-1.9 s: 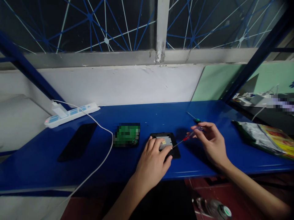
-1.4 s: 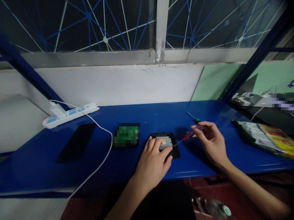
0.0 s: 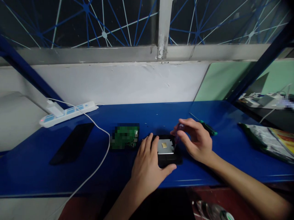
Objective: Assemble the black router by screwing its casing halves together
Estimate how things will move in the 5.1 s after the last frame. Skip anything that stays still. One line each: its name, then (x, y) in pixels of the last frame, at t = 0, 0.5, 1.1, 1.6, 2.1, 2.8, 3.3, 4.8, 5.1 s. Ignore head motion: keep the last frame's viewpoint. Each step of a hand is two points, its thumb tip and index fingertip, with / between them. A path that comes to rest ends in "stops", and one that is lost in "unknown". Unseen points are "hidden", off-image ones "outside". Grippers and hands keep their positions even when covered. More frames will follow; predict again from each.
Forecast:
right hand: (179, 134)/(180, 121) (180, 133)/(180, 117) (187, 131)/(179, 117) (181, 134)/(179, 123) (179, 134)/(180, 122) (183, 133)/(179, 120) (183, 131)/(181, 116) (180, 131)/(179, 117) (182, 131)/(177, 121)

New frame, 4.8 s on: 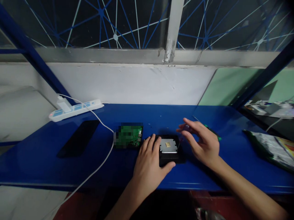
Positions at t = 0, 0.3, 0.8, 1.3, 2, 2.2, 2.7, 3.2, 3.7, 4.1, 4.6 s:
screwdriver with clear purple and red handle: (182, 136) (182, 137) (183, 137) (182, 136) (183, 137) (184, 136) (179, 127) (152, 118) (161, 121) (172, 128) (171, 131)
right hand: (184, 133)/(184, 119) (187, 134)/(182, 123) (186, 133)/(185, 119) (189, 132)/(185, 116) (183, 133)/(187, 124) (180, 133)/(184, 126) (181, 125)/(185, 112) (152, 115)/(155, 107) (165, 116)/(169, 108) (179, 119)/(182, 114) (176, 122)/(178, 116)

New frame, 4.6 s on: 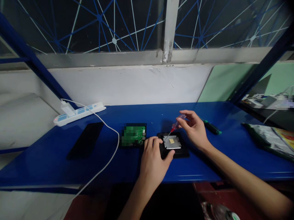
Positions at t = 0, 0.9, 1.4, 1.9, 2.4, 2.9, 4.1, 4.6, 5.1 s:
screwdriver with clear purple and red handle: (174, 128) (174, 129) (174, 129) (174, 129) (174, 129) (173, 129) (167, 130) stops
right hand: (178, 119)/(180, 114) (178, 118)/(180, 114) (178, 119)/(180, 113) (178, 119)/(180, 114) (178, 119)/(180, 113) (177, 122)/(178, 114) (166, 128)/(165, 118) (169, 125)/(165, 114) (171, 126)/(165, 114)

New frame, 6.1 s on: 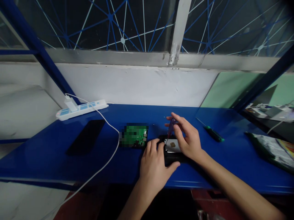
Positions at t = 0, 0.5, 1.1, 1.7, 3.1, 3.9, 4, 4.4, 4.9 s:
right hand: (176, 127)/(172, 114) (175, 128)/(170, 115) (172, 129)/(169, 116) (169, 130)/(168, 119) (173, 130)/(168, 120) (178, 128)/(173, 113) (175, 128)/(173, 114) (169, 130)/(168, 123) (167, 129)/(169, 121)

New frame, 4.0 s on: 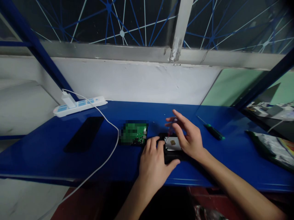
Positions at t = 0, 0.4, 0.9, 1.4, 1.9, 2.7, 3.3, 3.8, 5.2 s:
screwdriver with clear purple and red handle: (170, 130) (170, 131) (171, 129) (187, 122) (188, 115) (193, 118) stops
black casing half with metal plate: (173, 147) (173, 147) (172, 147) (176, 146) (176, 146) (188, 147) (209, 145) (206, 150) (206, 150)
green circuit board: (133, 133) (133, 133) (133, 133) (133, 133) (133, 133) (133, 133) (133, 133) (135, 131) (173, 141)
black tray-shaped casing half: (133, 144) (133, 144) (133, 144) (133, 144) (133, 144) (133, 144) (133, 144) (140, 144) (180, 155)
left hand: (175, 159)/(167, 145) (175, 160)/(166, 147) (174, 159)/(167, 146) (172, 157)/(166, 145) (171, 156)/(166, 143) (185, 160)/(177, 145) (209, 157)/(197, 140) (145, 147)/(140, 140) (181, 160)/(181, 148)
right hand: (175, 126)/(174, 111) (170, 127)/(169, 120) (168, 127)/(169, 119) (182, 110)/(183, 106) (188, 116)/(188, 111) (202, 109)/(200, 106) (201, 109)/(199, 108) (198, 110)/(195, 110) (187, 116)/(185, 115)

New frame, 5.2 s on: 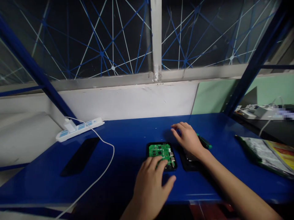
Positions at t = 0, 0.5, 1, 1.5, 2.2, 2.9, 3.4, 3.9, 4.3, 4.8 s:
green circuit board: (161, 155) (161, 155) (158, 153) (159, 153) (159, 151) (158, 146) (159, 142) (158, 142) stops
black tray-shaped casing half: (167, 169) (163, 168) (160, 165) (160, 166) (161, 165) (159, 161) stops
left hand: (169, 175)/(169, 161) (156, 169)/(156, 141) (157, 171)/(154, 138) (157, 170)/(153, 138) (156, 171)/(153, 139) (156, 170)/(148, 132) (152, 157)/(148, 128) stops
right hand: (173, 129)/(172, 128) (166, 137)/(165, 135) (169, 168)/(166, 146) (170, 170)/(168, 150) (172, 157)/(162, 141) (170, 149)/(164, 130) (170, 147)/(165, 128) (169, 148)/(162, 128) (164, 154)/(161, 125) (163, 153)/(161, 125)

